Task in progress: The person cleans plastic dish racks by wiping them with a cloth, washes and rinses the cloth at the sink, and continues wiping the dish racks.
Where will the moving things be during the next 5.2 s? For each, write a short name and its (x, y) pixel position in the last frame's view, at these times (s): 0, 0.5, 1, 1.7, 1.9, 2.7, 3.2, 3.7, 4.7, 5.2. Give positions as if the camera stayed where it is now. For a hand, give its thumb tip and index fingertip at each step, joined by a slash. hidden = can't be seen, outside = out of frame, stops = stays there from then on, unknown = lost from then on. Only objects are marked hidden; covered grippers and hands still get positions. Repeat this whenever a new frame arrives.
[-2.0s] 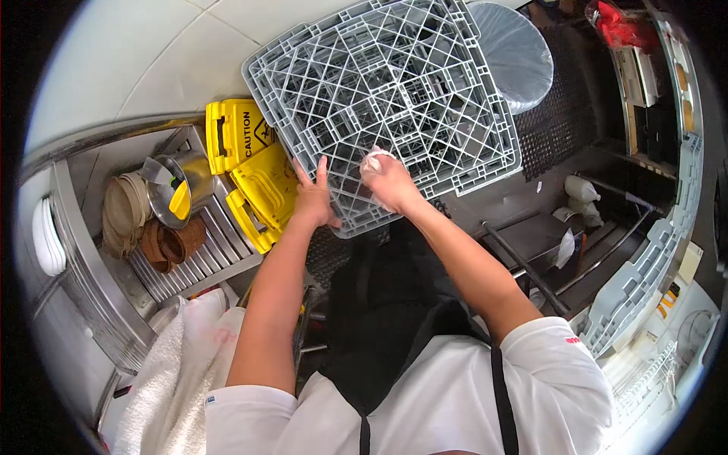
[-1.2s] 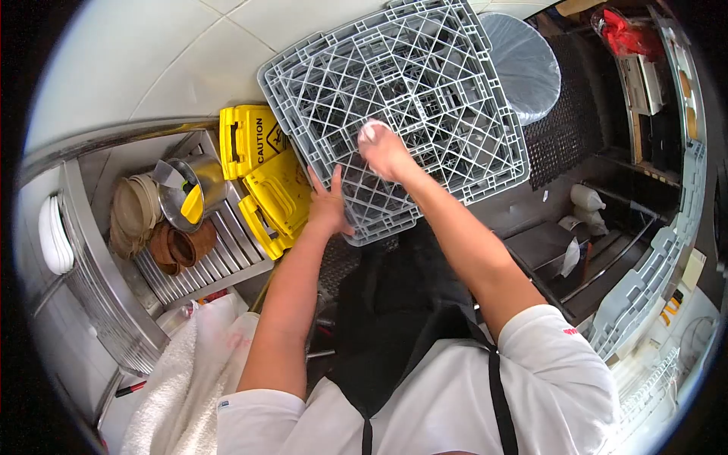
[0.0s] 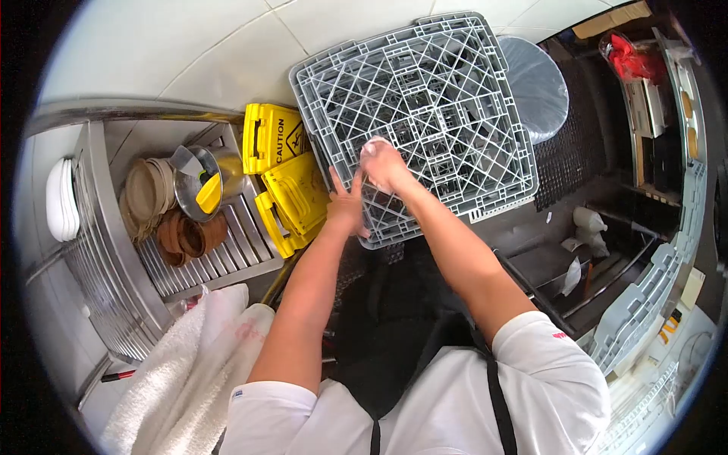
pale pink cloth: (373, 149) (394, 148) (378, 167) (351, 154) (354, 161) (369, 159) (370, 152) (385, 161) (416, 151) (420, 144)
left hand: (364, 235)/(356, 168) (361, 234)/(358, 171) (359, 233)/(360, 170) (360, 235)/(350, 178) (364, 237)/(349, 181) (360, 233)/(357, 173) (357, 216)/(362, 172) (358, 228)/(359, 171) unknown
right hand: (365, 152)/(368, 152) (402, 161)/(400, 154) (371, 180)/(376, 170) (345, 168)/(345, 161) (348, 175)/(355, 161) (377, 174)/(373, 160) (382, 165)/(376, 152) (392, 186)/(391, 166) (409, 162)/(414, 150) (417, 161)/(421, 143)

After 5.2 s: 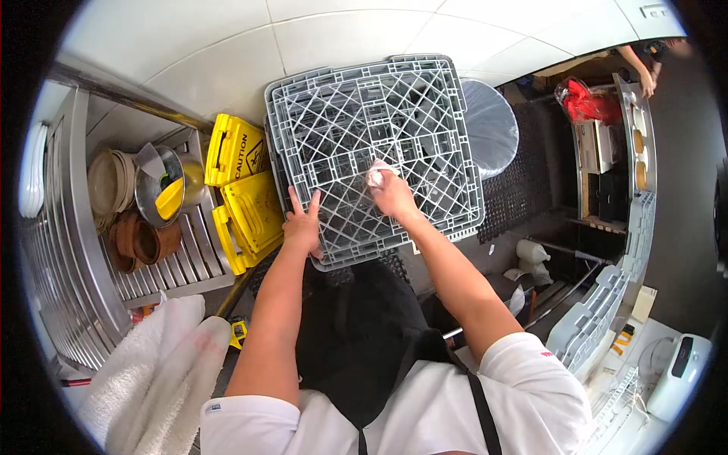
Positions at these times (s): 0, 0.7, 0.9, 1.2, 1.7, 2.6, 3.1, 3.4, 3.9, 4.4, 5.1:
pale pink cloth: (379, 173) (422, 237) (440, 226) (444, 189) (419, 208) (418, 152) (403, 130) (393, 143) (390, 137) (367, 139) (395, 131)
left hand: (320, 257)/(317, 191) (332, 250)/(316, 188) (338, 222)/(316, 189) (335, 214)/(313, 186) (317, 204)/(283, 194) (354, 129)/(314, 136) (353, 129)/(312, 137) (351, 131)/(311, 139) (352, 132)/(311, 139) (347, 140)/(306, 141) (353, 134)/(312, 138)
right hand: (375, 189)/(379, 172) (411, 241)/(423, 228) (426, 226)/(435, 216) (437, 200)/(445, 190) (422, 218)/(424, 215) (418, 164)/(416, 162) (400, 126)/(393, 131) (389, 144)/(385, 147) (384, 132)/(379, 133) (365, 131)/(359, 130) (386, 128)/(385, 133)

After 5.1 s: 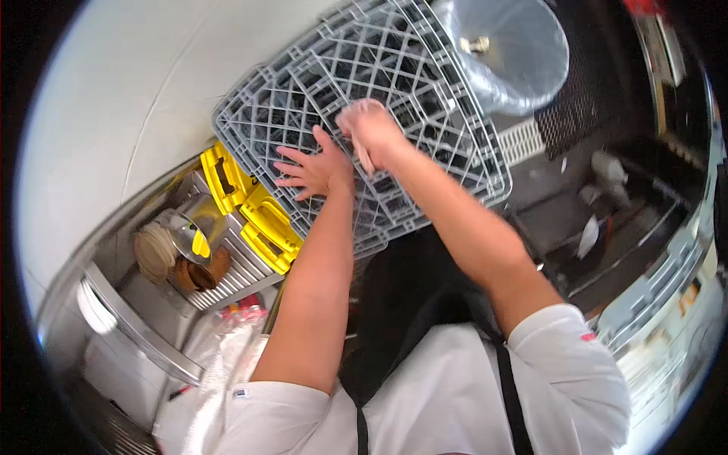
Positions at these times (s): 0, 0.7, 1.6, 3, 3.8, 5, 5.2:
pale pink cloth: (356, 116) (352, 133) (367, 129) (361, 123) (396, 105) (453, 91) (435, 49)
gray plastic dish rack: (363, 123) (348, 128) (344, 133) (345, 133) hidden hidden hidden
right hand: (343, 118)/(343, 125) (342, 148)/(342, 141) (366, 154)/(367, 128) (367, 146)/(367, 124) (403, 120)/(402, 100) (448, 109)/(459, 85) (426, 66)/(438, 42)

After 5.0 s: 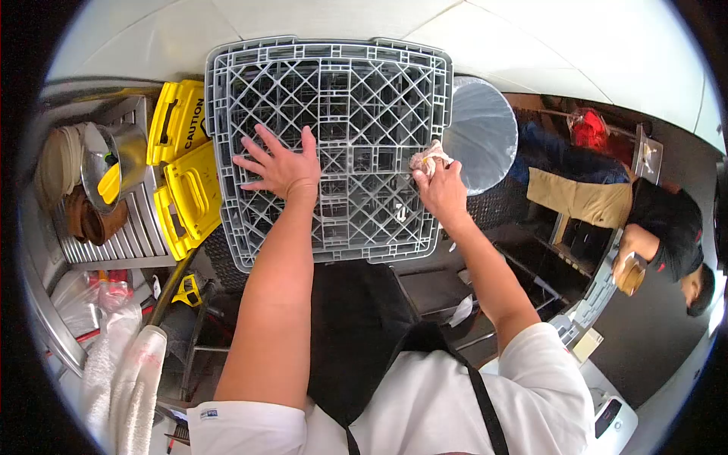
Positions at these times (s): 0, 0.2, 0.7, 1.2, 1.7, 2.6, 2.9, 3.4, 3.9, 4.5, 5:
pale pink cloth: (430, 159) (433, 121) (401, 148) (299, 67) (305, 62) (260, 92) (285, 84) (256, 87) (247, 80) (249, 96) (252, 142)
gray plastic dish rack: hidden hidden (329, 146) (318, 144) (299, 152) (295, 155) (303, 156) (296, 156) (293, 157) (306, 152) (314, 148)
right hand: (419, 172)/(435, 157) (419, 130)/(437, 117) (391, 169)/(395, 148) (293, 89)/(289, 74) (283, 86)/(303, 62) (248, 93)/(267, 82) (250, 89)/(269, 80) (261, 100)/(262, 91) (258, 86)/(253, 78) (256, 110)/(255, 99) (237, 129)/(244, 128)

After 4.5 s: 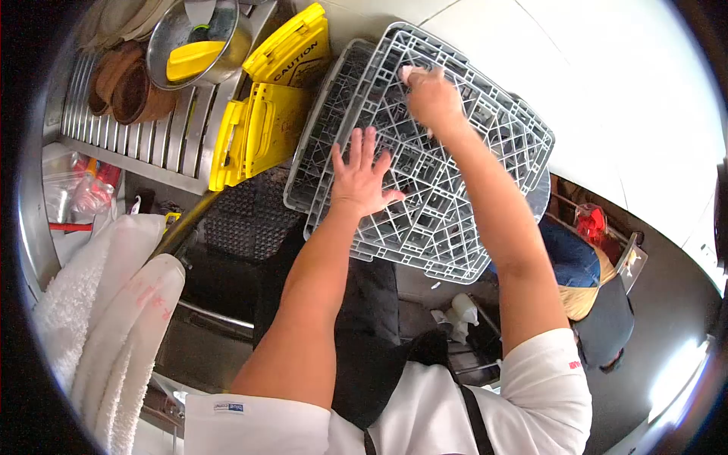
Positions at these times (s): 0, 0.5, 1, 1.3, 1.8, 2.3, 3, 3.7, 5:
pale pink cloth: (412, 76) (394, 118) (399, 106) (387, 103) (379, 97) (385, 96) (383, 105) (370, 115) (347, 92)
gray plastic dish rack: (432, 155) (440, 155) (444, 154) (444, 153) (450, 154) (445, 157) (440, 159) (437, 159) (446, 153)
left hand: (404, 195)/(386, 149) (402, 195)/(383, 151) (402, 194)/(383, 151) (402, 195)/(383, 152) (391, 193)/(383, 150) (389, 193)/(379, 153) (389, 192)/(377, 146) (388, 192)/(372, 151) (400, 196)/(382, 156)
right hand: (414, 93)/(413, 83) (392, 98)/(389, 100) (387, 109)/(395, 106) (385, 83)/(383, 88) (381, 77)/(378, 80) (381, 89)/(377, 86) (373, 107)/(370, 107) (374, 103)/(365, 106) (333, 98)/(337, 97)

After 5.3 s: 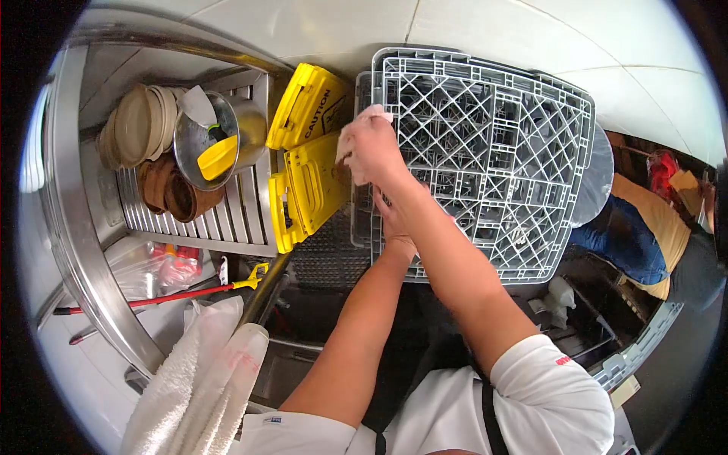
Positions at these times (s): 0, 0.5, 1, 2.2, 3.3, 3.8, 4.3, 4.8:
pale pink cloth: (359, 131) (359, 129) (368, 120) (365, 98) (358, 71) (356, 76) (442, 113) (496, 78)
left hand: (448, 220)/(420, 186) (450, 221)/(419, 184) (451, 220)/(420, 185) (429, 215)/(417, 183) (426, 215)/(414, 182) (426, 215)/(415, 179) (440, 216)/(418, 183) (449, 217)/(416, 187)
right hand: (348, 127)/(351, 122) (348, 132)/(350, 129) (354, 136)/(360, 134) (346, 108)/(352, 107) (334, 76)/(343, 77) (341, 74)/(344, 71) (435, 117)/(441, 112) (485, 84)/(487, 75)

